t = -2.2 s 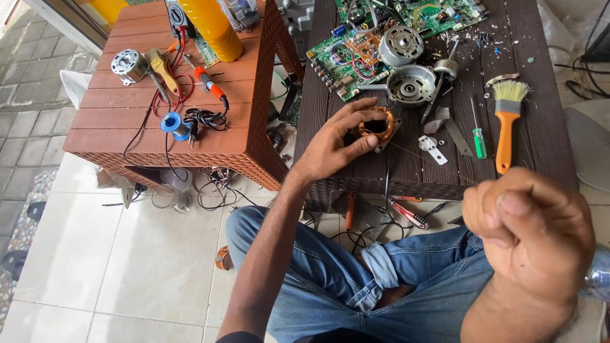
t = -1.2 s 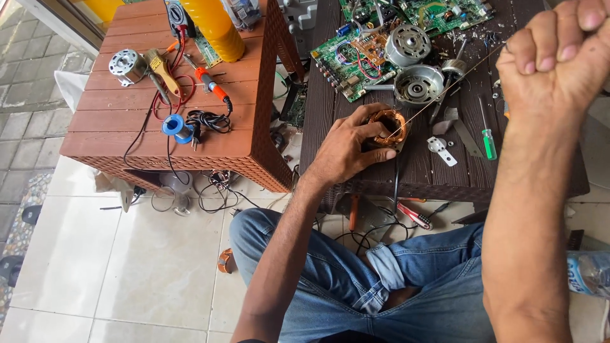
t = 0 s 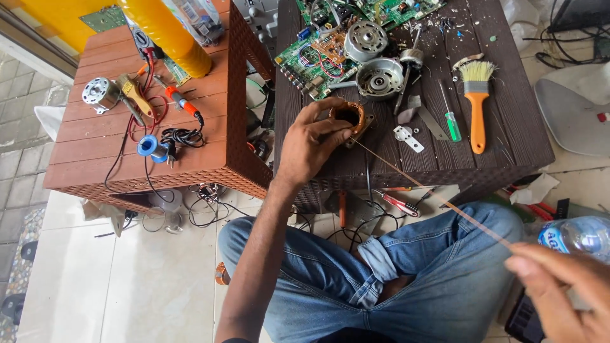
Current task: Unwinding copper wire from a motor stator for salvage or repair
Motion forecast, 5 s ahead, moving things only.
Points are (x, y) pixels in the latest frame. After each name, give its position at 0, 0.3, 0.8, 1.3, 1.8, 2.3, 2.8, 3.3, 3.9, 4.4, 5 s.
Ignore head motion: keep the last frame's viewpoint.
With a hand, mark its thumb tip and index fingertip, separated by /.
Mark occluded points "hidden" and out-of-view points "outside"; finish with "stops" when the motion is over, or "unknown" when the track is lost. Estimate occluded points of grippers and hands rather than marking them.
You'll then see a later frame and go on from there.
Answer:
strand of copper wire: (429, 191) (452, 176) (439, 175) (355, 170) (350, 174) (348, 171) (350, 172) (348, 171) (361, 168) (355, 167) (349, 171)
left hand: (352, 136)/(352, 127) (345, 135)/(349, 129) (344, 133)/(348, 128) (343, 132)/(347, 129) (341, 130)/(347, 126) (338, 129)/(345, 127) (335, 127)/(347, 119) (338, 131)/(335, 135) (345, 136)/(347, 127) (341, 133)/(347, 124) (343, 129)/(354, 114)
right hand: (513, 270)/(521, 249) (556, 231)/(566, 222) outside/(601, 199) (406, 172)/(412, 161) (370, 154)/(374, 149) (365, 147)/(376, 131) (359, 142)/(361, 120) (356, 150)/(354, 130) (389, 155)/(392, 158) (378, 146)/(381, 146) (365, 140)/(369, 142)

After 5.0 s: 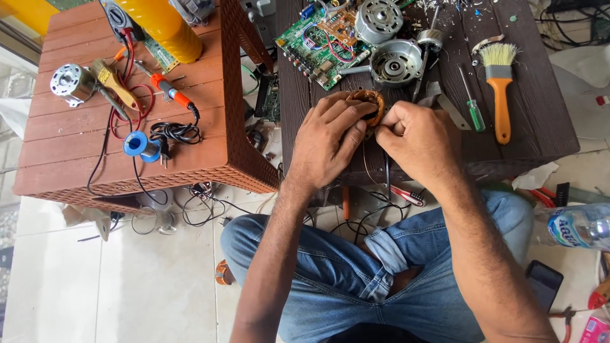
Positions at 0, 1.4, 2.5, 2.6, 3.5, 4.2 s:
strand of copper wire: (366, 166) (363, 171) (374, 167) (373, 168) (453, 135) (395, 157)
left hand: (364, 122)/(376, 105) (371, 122)/(375, 117) (366, 117)/(374, 118) (364, 116)/(373, 116) (362, 119)/(369, 109) (377, 131)/(376, 96)
right hand: (383, 133)/(387, 135) (383, 134)/(385, 137) (387, 122)/(395, 101) (397, 141)/(416, 109) (550, 203)/(599, 164) (417, 182)/(410, 177)

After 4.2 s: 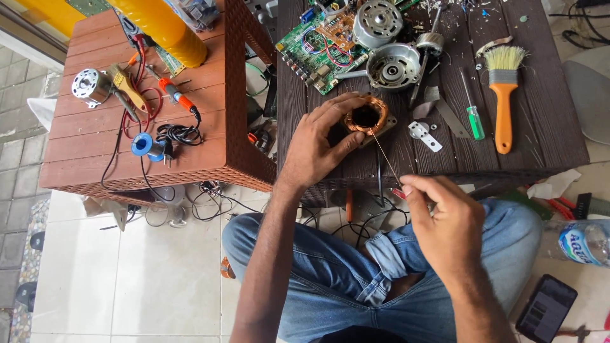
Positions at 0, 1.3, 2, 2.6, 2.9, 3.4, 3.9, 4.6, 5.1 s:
strand of copper wire: (387, 160) (376, 170) (406, 164) (449, 159) (386, 160) (374, 170) (371, 171) (350, 188) (349, 185)
left hand: (368, 134)/(368, 98) (358, 132)/(359, 101) (370, 143)/(370, 127) (366, 134)/(368, 128) (367, 137)/(368, 129) (365, 132)/(369, 128) (359, 132)/(367, 128) (353, 131)/(361, 127) (351, 125)/(364, 126)
right hand: (409, 187)/(402, 181) (387, 228)/(378, 222) (463, 216)/(469, 204) (575, 209)/(587, 195) (502, 188)/(516, 153) (385, 150)/(390, 146) (387, 147)/(394, 132) (366, 139)/(378, 129) (367, 149)/(378, 130)

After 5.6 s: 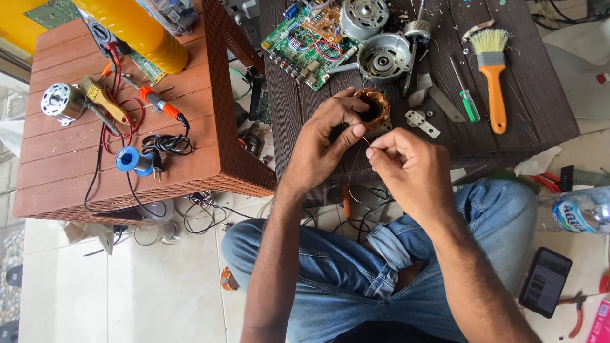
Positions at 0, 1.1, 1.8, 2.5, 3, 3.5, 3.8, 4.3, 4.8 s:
strand of copper wire: (350, 179) (355, 182) (364, 190) (375, 184) (376, 181) (381, 176) (383, 171) (383, 168) (390, 157)
left hand: (366, 128)/(361, 132) (365, 125)/(365, 113) (377, 135)/(388, 110) (381, 138)/(387, 112) (381, 139)/(383, 121) (382, 139)/(385, 116) (374, 133)/(385, 109) (382, 140)/(386, 116) (381, 145)/(389, 107)
right hand: (373, 153)/(373, 153) (382, 135)/(384, 140) (383, 135)/(387, 137) (389, 134)/(395, 134) (384, 138)/(395, 136) (394, 145)/(404, 127) (394, 135)/(405, 113) (393, 135)/(400, 111) (424, 114)/(414, 103)

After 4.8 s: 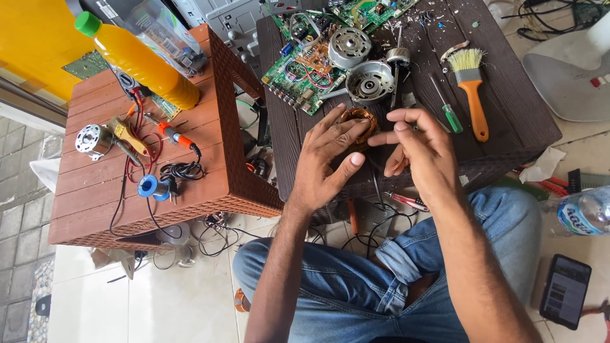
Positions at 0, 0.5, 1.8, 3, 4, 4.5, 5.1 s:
strand of copper wire: (376, 168) (388, 149) (392, 138) (401, 170) (395, 167) (370, 181) (382, 185)
left hand: (362, 156)/(368, 122) (357, 162)/(368, 124) (355, 155)/(356, 140) (355, 152)/(355, 140) (350, 147)/(350, 142) (350, 161)/(350, 147) (385, 196)/(380, 193)
right hand: (403, 127)/(394, 117) (370, 137)/(379, 108) (401, 90)/(395, 90) (455, 220)/(444, 213) (436, 155)/(431, 130) (397, 180)/(400, 154) (389, 207)/(388, 191)

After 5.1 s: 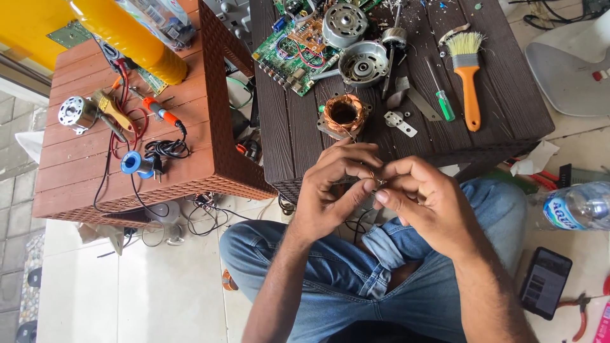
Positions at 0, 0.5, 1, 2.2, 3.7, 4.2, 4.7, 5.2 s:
strand of copper wire: (375, 177) (356, 171) (364, 154) (361, 149) hidden hidden hidden (363, 149)
left hand: (376, 189)/(371, 185) (339, 157)/(342, 162) (345, 133)/(346, 123) (338, 135)/(342, 128) (340, 135)/(353, 117) (336, 131)/(356, 118) (342, 128)/(349, 117) (339, 130)/(346, 116)
right hand: (381, 200)/(381, 182) (372, 192)/(367, 190) (379, 169)/(377, 172) (372, 161)/(376, 167) (358, 141)/(362, 142) (357, 142)/(361, 143) (356, 142)/(362, 145) (392, 144)/(377, 118)

